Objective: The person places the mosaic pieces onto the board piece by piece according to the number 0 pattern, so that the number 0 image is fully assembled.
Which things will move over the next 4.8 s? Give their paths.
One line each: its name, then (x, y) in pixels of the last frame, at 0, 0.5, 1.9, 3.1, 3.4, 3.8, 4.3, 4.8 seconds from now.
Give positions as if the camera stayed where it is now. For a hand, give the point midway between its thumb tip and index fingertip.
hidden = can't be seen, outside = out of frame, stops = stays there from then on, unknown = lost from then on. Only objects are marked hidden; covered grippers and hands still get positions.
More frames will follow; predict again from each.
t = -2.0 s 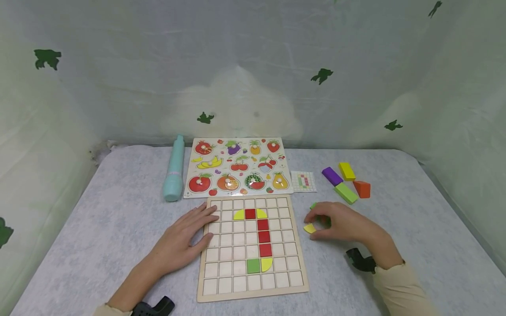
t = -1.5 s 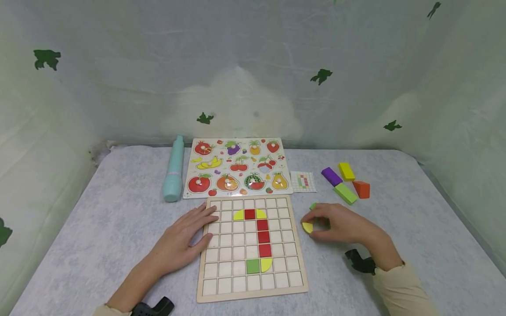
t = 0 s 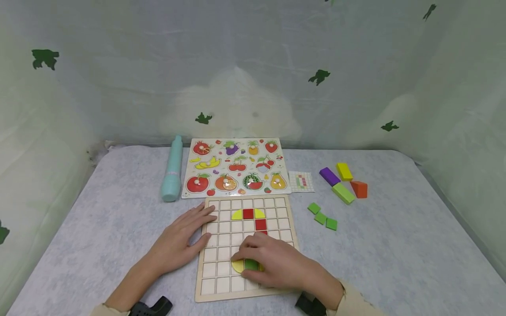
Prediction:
green square mosaic piece: (314, 208) (314, 208) (314, 208) (296, 208) (282, 215) (261, 229) (244, 245) (237, 252)
right hand: (228, 268) (227, 268) (300, 206) (286, 210) (272, 217) (252, 231) (235, 249) (228, 257)

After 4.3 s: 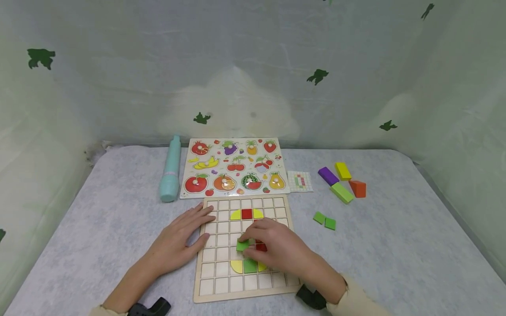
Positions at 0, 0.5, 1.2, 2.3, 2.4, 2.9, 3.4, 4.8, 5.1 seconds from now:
green square mosaic piece: (243, 246) (236, 253) stops
green square mosaic piece: (319, 218) (319, 218) (319, 218) (319, 218) (319, 218) (319, 218) (318, 215) (250, 226) (240, 237)
right hand: (234, 249) (227, 257) (232, 253) (284, 214) (287, 213) (304, 216) (309, 217) (242, 228) (230, 240)

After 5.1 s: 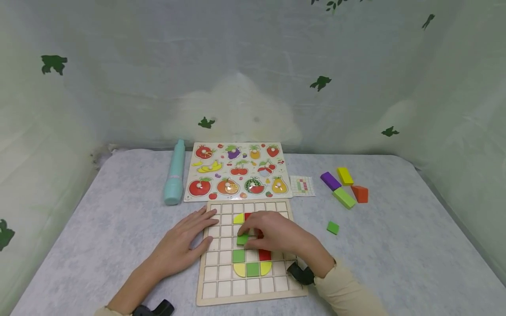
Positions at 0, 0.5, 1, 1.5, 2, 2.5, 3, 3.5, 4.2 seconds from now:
green square mosaic piece: (333, 227) (333, 227) (333, 227) (333, 227) (333, 227) (334, 228) (320, 221) (289, 214) (247, 225)
right hand: (233, 243) (232, 245) (259, 232) (290, 228) (315, 226) (324, 231) (311, 222) (279, 216) (238, 226)

